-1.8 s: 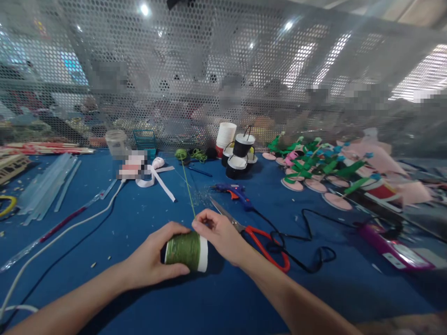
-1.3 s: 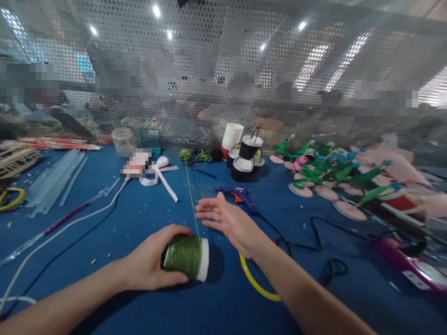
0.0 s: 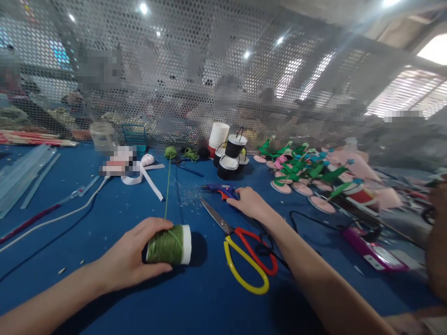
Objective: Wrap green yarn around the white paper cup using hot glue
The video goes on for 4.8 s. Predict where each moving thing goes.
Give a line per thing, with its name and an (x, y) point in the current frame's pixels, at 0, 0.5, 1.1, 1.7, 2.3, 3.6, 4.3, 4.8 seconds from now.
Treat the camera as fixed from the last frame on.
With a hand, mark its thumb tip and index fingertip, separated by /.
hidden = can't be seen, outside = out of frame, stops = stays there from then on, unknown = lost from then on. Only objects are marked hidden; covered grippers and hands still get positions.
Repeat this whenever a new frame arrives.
white paper cup wrapped in green yarn: (169, 245) (167, 236) (166, 229) (166, 230) (166, 231) (167, 236) (164, 231) (165, 233)
blue hot glue gun: (227, 193) (230, 189) (224, 228) (223, 233) (224, 232) (220, 225) (223, 238) (225, 240)
left hand: (168, 262)/(173, 228) (167, 251)/(169, 221) (166, 242)/(169, 214) (166, 243)/(170, 213) (165, 247)/(171, 215) (162, 246)/(172, 222) (165, 245)/(167, 215) (166, 243)/(165, 218)
right hand: (229, 198)/(231, 195) (224, 206)/(226, 209) (214, 243)/(224, 252) (217, 243)/(212, 239) (218, 241)/(214, 242) (213, 236)/(214, 241) (220, 245)/(214, 248) (220, 248)/(220, 255)

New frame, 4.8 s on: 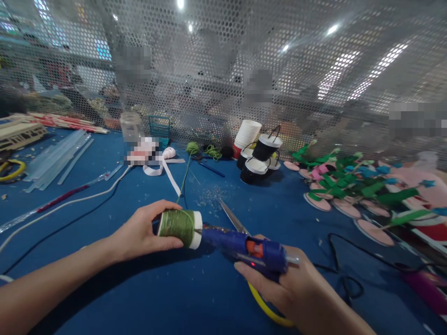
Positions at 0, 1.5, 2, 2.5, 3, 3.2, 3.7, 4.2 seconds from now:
white paper cup wrapped in green yarn: (180, 228) (184, 229) (186, 236) (185, 237) (186, 245) (188, 250) (191, 255) (192, 259)
blue hot glue gun: (249, 250) (253, 239) (249, 233) (255, 189) (259, 199) (261, 204) stops
green yarn strand: (185, 177) (185, 177) (185, 177) (185, 177) (185, 177) (187, 179) (213, 178) (211, 183)
left hand: (180, 238)/(181, 212) (180, 245)/(188, 216) (180, 246)/(193, 226) (179, 251)/(190, 225) (182, 261)/(194, 233) (183, 267)/(196, 236) (189, 275)/(195, 232) (189, 285)/(199, 238)
right hand: (241, 257)/(240, 265) (240, 249)/(244, 260) (236, 242)/(253, 261) (246, 193)/(251, 203) (217, 195)/(224, 210) (175, 207)/(178, 219) (216, 190)/(217, 201) (209, 197)/(212, 209)

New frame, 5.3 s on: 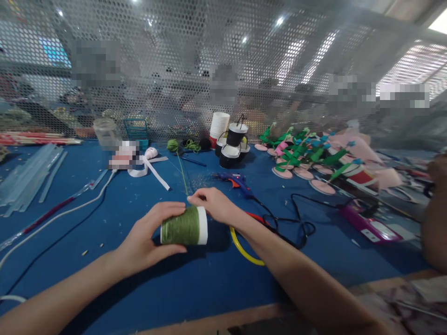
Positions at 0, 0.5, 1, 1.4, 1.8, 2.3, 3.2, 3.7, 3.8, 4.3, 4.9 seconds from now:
white paper cup wrapped in green yarn: (184, 226) (175, 210) (180, 220) (185, 225) (185, 229) (187, 238) (180, 223) (177, 219) (178, 220) (178, 220) (180, 223)
blue hot glue gun: (236, 182) (236, 182) (236, 182) (236, 182) (236, 182) (236, 182) (233, 171) (229, 208) (229, 208) (227, 213) (226, 207)
green yarn strand: (183, 175) (178, 173) (178, 173) (183, 178) (173, 180) stops
left hand: (185, 245)/(185, 212) (180, 228)/(171, 193) (185, 232)/(180, 207) (186, 238)/(184, 210) (187, 240)/(184, 216) (186, 251)/(195, 220) (181, 235)/(184, 209) (178, 231)/(180, 206) (178, 231)/(179, 206) (179, 230)/(179, 206) (179, 235)/(183, 208)
right hand: (189, 197)/(193, 206) (189, 209)/(193, 219) (193, 216)/(198, 226) (200, 197)/(191, 204) (180, 181)/(168, 202) (168, 183)/(172, 205) (230, 184)/(234, 187) (227, 222)/(235, 233) (226, 224)/(233, 233) (231, 219)/(230, 229) (232, 212)/(228, 225)

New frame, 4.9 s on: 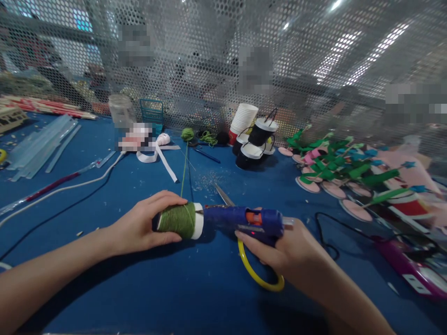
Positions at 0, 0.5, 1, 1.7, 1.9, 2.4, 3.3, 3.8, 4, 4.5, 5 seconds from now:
blue hot glue gun: (248, 222) (248, 228) (249, 226) (250, 223) (247, 218) (249, 227) (249, 223) (245, 218) (248, 223) (248, 234) (250, 222)
left hand: (179, 234)/(188, 204) (178, 233)/(187, 203) (178, 236)/(188, 206) (178, 239)/(191, 212) (177, 239)/(191, 216) (177, 236)/(189, 207) (178, 239)/(190, 212) (179, 240)/(192, 216) (179, 237)/(189, 209) (181, 230)/(183, 202) (178, 238)/(191, 212)
right hand: (247, 222)/(237, 235) (246, 231)/(240, 241) (248, 229)/(239, 238) (244, 231)/(244, 241) (239, 226)/(259, 248) (245, 234)/(242, 245) (243, 230)/(241, 239) (238, 227)/(262, 250) (241, 231)/(244, 240) (247, 239)/(239, 249) (240, 230)/(250, 244)

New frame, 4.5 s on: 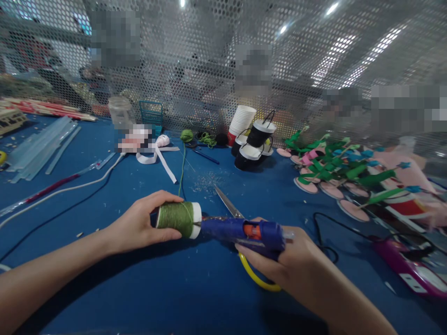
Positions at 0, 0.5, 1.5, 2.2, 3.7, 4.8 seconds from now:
white paper cup wrapped in green yarn: (180, 219) (183, 225) (181, 221) (182, 227) (187, 236) (189, 231)
blue hot glue gun: (247, 234) (249, 222) (251, 173) (250, 187) stops
green yarn strand: (182, 171) (182, 171) (182, 171) (180, 168) (195, 172) (193, 170)
left hand: (181, 231)/(183, 203) (178, 238)/(190, 213) (176, 231)/(188, 210) (178, 240)/(190, 215) (184, 257)/(193, 215) (181, 248)/(193, 218)
right hand: (245, 239)/(238, 249) (239, 230)/(249, 244) (247, 176)/(249, 189) (177, 192)/(179, 198) (200, 189)/(202, 198) (195, 199)/(199, 206)

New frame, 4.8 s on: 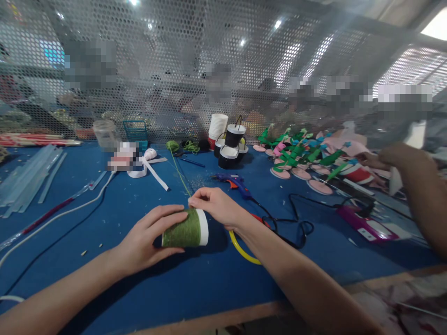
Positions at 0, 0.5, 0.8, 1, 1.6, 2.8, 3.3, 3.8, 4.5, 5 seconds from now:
white paper cup wrapped in green yarn: (186, 229) (174, 210) (168, 211) (169, 213) (178, 228) (176, 223) stops
blue hot glue gun: (234, 182) (234, 182) (234, 182) (234, 182) (234, 182) (230, 166) (222, 181) (219, 201) (219, 203) (221, 204)
green yarn strand: (182, 177) (169, 172) (169, 172) (169, 172) (175, 176) stops
left hand: (181, 244)/(188, 216) (178, 226)/(172, 197) (171, 219)/(168, 195) (174, 223)/(172, 199) (178, 242)/(185, 205) (175, 235)/(181, 209) (169, 230)/(178, 206) (170, 228)/(179, 207) stops
right hand: (187, 201)/(192, 206) (195, 190)/(194, 206) (183, 213)/(188, 219) (183, 211)/(185, 218) (192, 187)/(178, 202) (234, 181)/(233, 171) (219, 199)/(213, 194) (211, 213)/(215, 219) (210, 218)/(217, 223) (214, 219)/(221, 227)

